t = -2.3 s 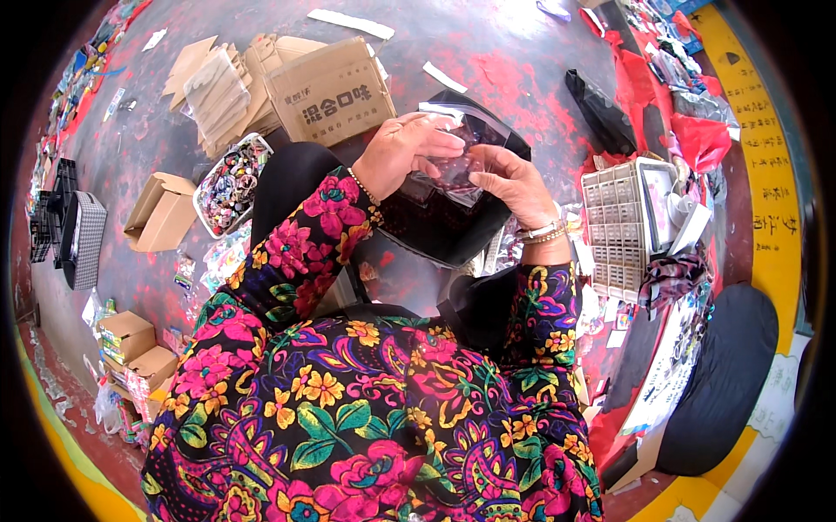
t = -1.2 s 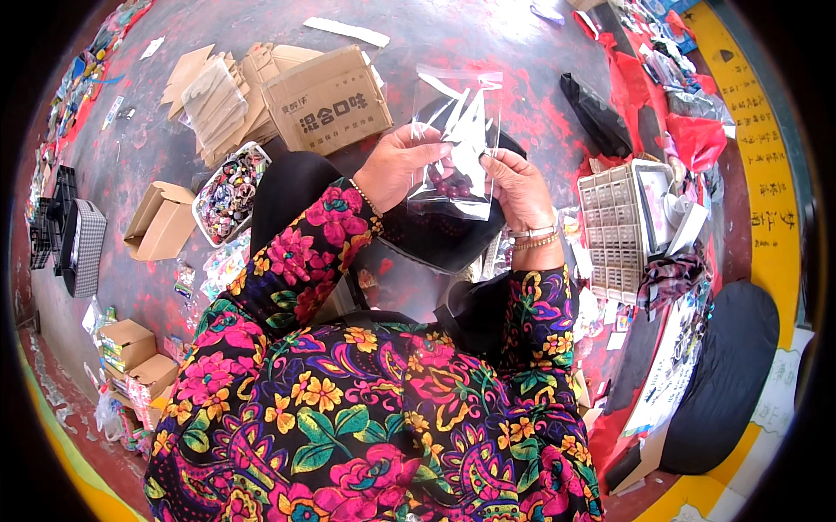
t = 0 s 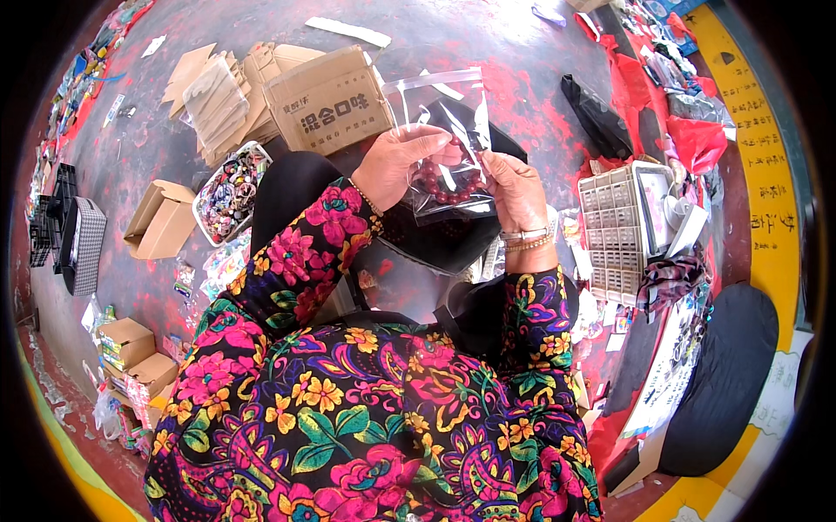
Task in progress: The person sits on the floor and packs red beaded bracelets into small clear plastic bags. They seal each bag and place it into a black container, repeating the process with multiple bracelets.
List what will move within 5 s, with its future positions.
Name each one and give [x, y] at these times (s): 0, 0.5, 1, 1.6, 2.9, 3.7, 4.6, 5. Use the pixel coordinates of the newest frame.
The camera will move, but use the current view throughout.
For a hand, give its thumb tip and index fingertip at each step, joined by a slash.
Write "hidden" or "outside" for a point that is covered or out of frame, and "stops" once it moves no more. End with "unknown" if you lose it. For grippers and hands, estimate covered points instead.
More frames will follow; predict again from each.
clear plastic bag with red beaded bracelet: [447, 157] [458, 159] [453, 169] [468, 156] [477, 149] [451, 171] [450, 168] [441, 200]
left hand: [439, 135]/[450, 137] [445, 150]/[455, 130] [439, 153]/[454, 142] [455, 181]/[457, 168] [452, 162]/[460, 153] [431, 125]/[445, 126] [428, 130]/[444, 129] [451, 153]/[467, 148]
right hand: [487, 159]/[480, 156] [494, 151]/[490, 148] [488, 150]/[482, 143] [508, 148]/[496, 142] [519, 145]/[503, 138] [492, 156]/[479, 153] [491, 152]/[502, 138] [461, 153]/[462, 141]

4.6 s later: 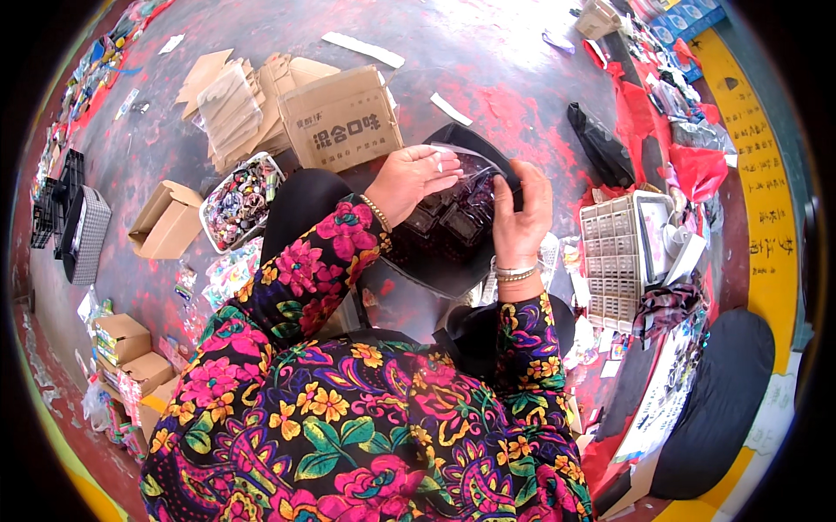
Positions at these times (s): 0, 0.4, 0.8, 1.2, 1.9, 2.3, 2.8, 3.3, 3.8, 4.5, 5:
clear plastic bag with red beaded bracelet: [460, 193] [449, 224] [451, 217] [454, 216] [454, 208] [455, 215] [470, 203] [487, 198] [484, 202] stops
thin clear adhesive backing strip: hidden hidden hidden hidden hidden hidden [510, 180] [601, 211] hidden hidden hidden
left hand: [441, 155]/[456, 154] [461, 178]/[477, 174] [465, 191]/[477, 184] [464, 190]/[477, 184] [457, 175]/[471, 175] [462, 188]/[473, 180] [457, 178]/[468, 178] [453, 164]/[468, 169] [454, 165]/[471, 171] unknown
right hand: [501, 179]/[511, 167] [472, 180]/[473, 168] [469, 191]/[470, 175] [474, 188]/[476, 182] [478, 186]/[479, 177] [471, 186]/[475, 182] [535, 177]/[535, 177] [631, 228]/[628, 227] [602, 348]/[604, 344] [594, 378]/[594, 379] [585, 386]/[590, 385]

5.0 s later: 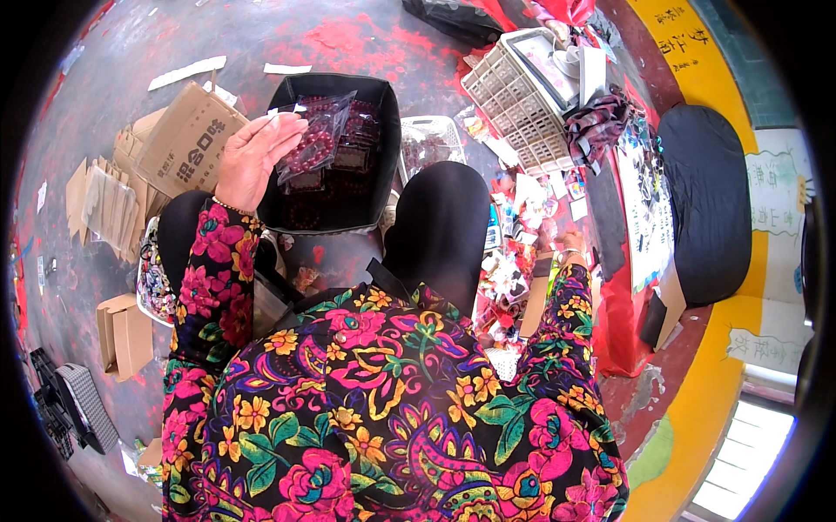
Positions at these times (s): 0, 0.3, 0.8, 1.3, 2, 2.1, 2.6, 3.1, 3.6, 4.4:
clear plastic bag with red beaded bracelet: [316, 136] [320, 135] [327, 134] [321, 138] [319, 150] [320, 145] [320, 146] [317, 152] [313, 141] [321, 164]
right hand: [557, 237]/[562, 233] [559, 228]/[556, 229] [561, 233]/[560, 238] [436, 135]/[434, 107] [354, 118]/[348, 115] [354, 118]/[347, 115] [360, 116]/[353, 109] [368, 117]/[358, 121] [368, 106]/[357, 88] [331, 151]/[332, 145]

